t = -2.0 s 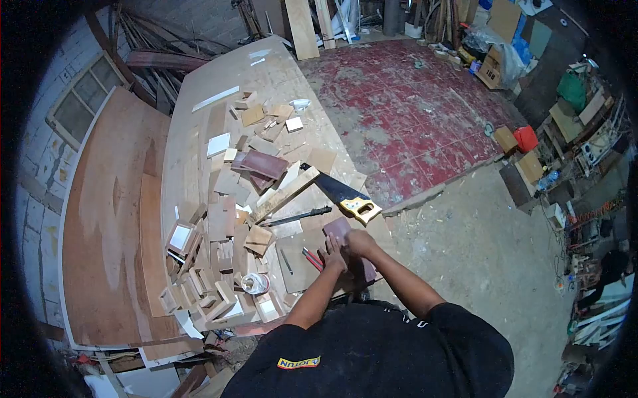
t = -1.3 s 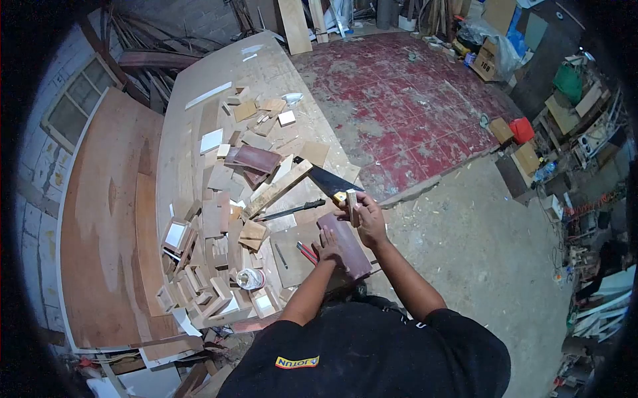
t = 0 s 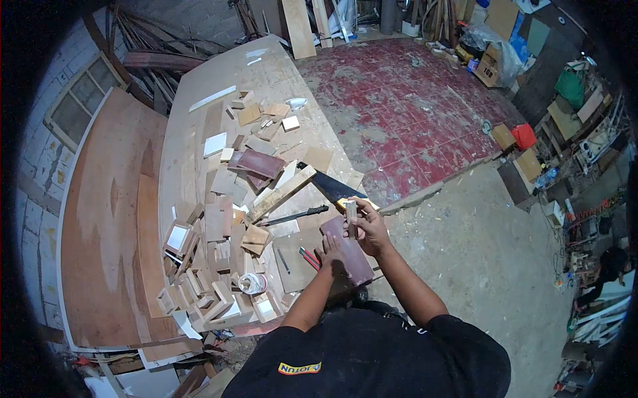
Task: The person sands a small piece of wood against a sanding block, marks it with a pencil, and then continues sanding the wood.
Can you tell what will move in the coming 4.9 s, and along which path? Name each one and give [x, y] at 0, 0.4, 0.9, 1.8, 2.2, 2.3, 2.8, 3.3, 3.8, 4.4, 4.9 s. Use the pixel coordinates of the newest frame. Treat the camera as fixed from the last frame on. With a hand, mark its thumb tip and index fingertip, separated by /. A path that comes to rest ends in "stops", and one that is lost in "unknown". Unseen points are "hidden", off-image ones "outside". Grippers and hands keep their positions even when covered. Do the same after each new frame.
small light wood block: [352, 220] [353, 221] [354, 221] [366, 226] [364, 227] [363, 227] [353, 227] [341, 237] hidden hidden hidden
right hand: [354, 219]/[351, 201] [347, 223]/[356, 201] [350, 227]/[355, 204] [373, 216]/[355, 211] [372, 218]/[355, 211] [370, 220]/[355, 211] [351, 231]/[350, 217] [342, 235]/[343, 225] [344, 240]/[345, 229] [345, 243]/[348, 242] [344, 239]/[345, 237]

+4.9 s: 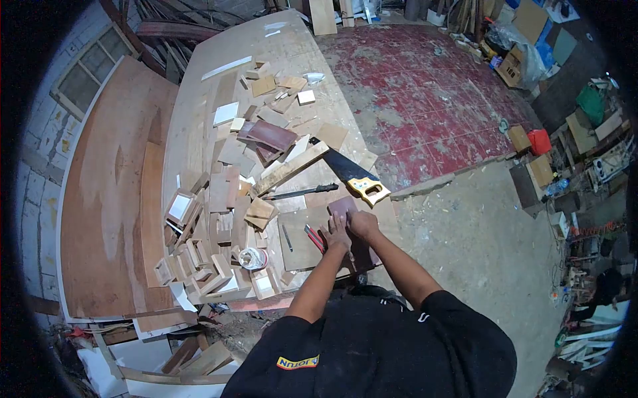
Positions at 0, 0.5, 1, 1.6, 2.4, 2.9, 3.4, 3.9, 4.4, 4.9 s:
right hand: [352, 221]/[353, 218] [351, 218]/[354, 217] [350, 216]/[353, 213] [352, 219]/[354, 216] [360, 226]/[361, 224] [357, 211]/[354, 204] [367, 210]/[359, 204] [373, 207]/[364, 202] [374, 207]/[369, 199] [370, 212]/[362, 207]

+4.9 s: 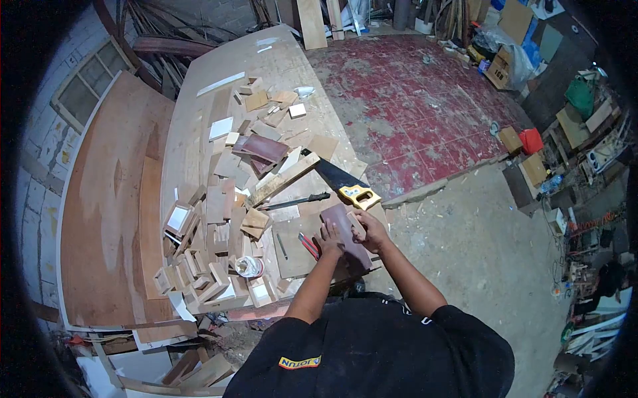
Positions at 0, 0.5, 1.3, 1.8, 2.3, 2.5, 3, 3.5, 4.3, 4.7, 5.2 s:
small light wood block: [357, 225] [351, 220] [336, 223] hidden hidden hidden [343, 218] [349, 213] [363, 215] [342, 219] [347, 216]
left hand: [342, 245]/[333, 223] [340, 243]/[333, 224] [344, 265]/[334, 229] [343, 260]/[333, 233] [343, 256]/[332, 225] [341, 255]/[333, 226] [341, 246]/[333, 224] [340, 249]/[333, 223] [342, 248]/[332, 222] [344, 257]/[332, 224] [343, 255]/[332, 224]
right hand: [359, 216]/[351, 212] [352, 223]/[350, 213] [339, 222]/[340, 216] [337, 220]/[341, 215] [339, 223]/[342, 219] [340, 229]/[344, 227] [342, 221]/[342, 209] [348, 216]/[346, 204] [357, 214]/[359, 209] [343, 221]/[344, 218] [348, 219]/[350, 214]

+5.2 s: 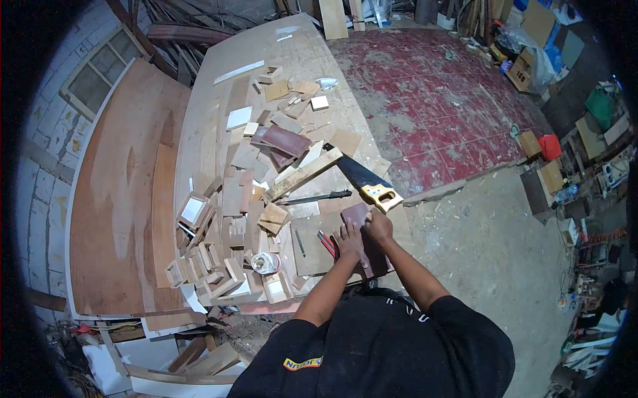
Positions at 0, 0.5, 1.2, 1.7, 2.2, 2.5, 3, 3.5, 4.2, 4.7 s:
small light wood block: [369, 217] [413, 225] [393, 215] [372, 218] [357, 222] [357, 222] hidden hidden [367, 215] [371, 214]
right hand: [369, 220]/[372, 214] [409, 224]/[411, 221] [388, 219]/[394, 211] [372, 219]/[375, 207] [360, 223]/[361, 219] [359, 222]/[361, 219] [363, 232]/[367, 231] [361, 235]/[366, 235] [365, 218]/[365, 207] [371, 216]/[372, 202]

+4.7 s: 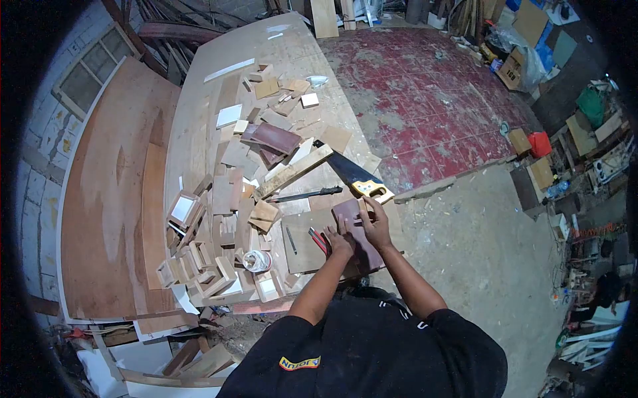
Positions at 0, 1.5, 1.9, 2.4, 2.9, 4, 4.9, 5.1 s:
small light wood block: [363, 209] [349, 218] hidden hidden hidden hidden hidden hidden
left hand: [353, 246]/[345, 220] [354, 261]/[343, 223] [351, 255]/[343, 219] stops
right hand: [363, 211]/[364, 197] [351, 218]/[354, 213] [350, 223]/[355, 221] [347, 217]/[352, 213] [347, 213]/[353, 215] [347, 221]/[353, 221] [349, 224]/[353, 224] [352, 229]/[356, 230]

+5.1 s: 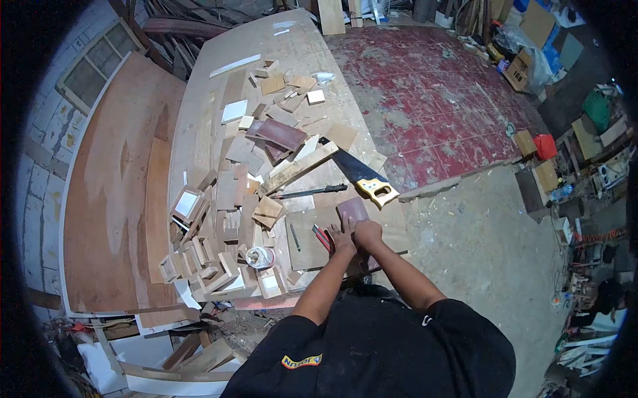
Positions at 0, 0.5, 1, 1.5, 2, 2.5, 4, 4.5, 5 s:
small light wood block: hidden hidden hidden hidden hidden hidden hidden [367, 199] [379, 215]
left hand: [353, 249]/[350, 218] [353, 247]/[349, 217] [353, 250]/[347, 218] [349, 255]/[349, 222] [353, 246]/[349, 219] [352, 248]/[350, 217] [353, 250]/[348, 217] [353, 242]/[350, 218] [354, 236]/[349, 216]
right hand: [356, 227]/[361, 229] [358, 223]/[360, 224] [354, 215]/[357, 214] [353, 214]/[357, 215] [354, 222]/[358, 223] [357, 226]/[361, 227] [353, 214]/[359, 215] [366, 210]/[366, 195] [379, 217]/[383, 197]

